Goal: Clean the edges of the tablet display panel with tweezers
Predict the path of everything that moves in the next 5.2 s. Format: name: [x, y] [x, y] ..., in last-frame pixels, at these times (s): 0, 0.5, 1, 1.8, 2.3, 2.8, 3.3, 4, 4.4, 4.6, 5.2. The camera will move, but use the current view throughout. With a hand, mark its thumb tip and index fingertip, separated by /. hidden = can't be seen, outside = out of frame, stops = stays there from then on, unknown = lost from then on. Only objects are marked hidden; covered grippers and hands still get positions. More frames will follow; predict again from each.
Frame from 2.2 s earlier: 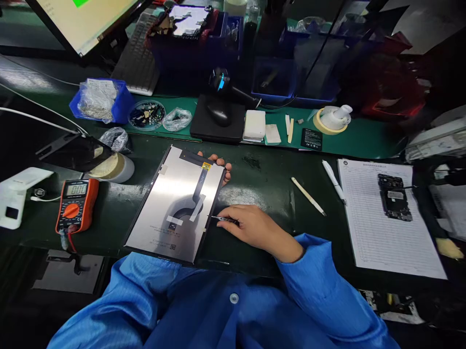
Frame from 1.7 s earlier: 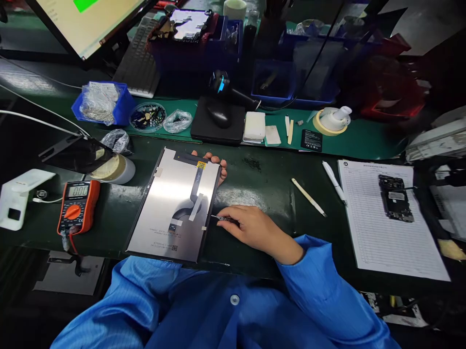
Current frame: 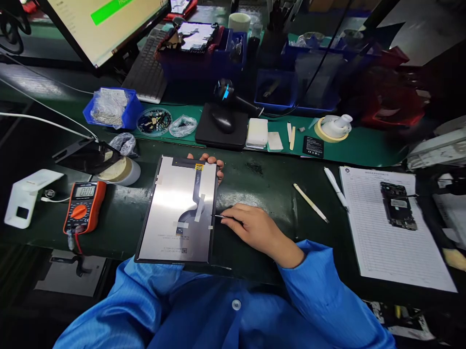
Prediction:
left hand: [181, 155]/[215, 148] [204, 151]/[214, 149] [186, 153]/[216, 148] stops

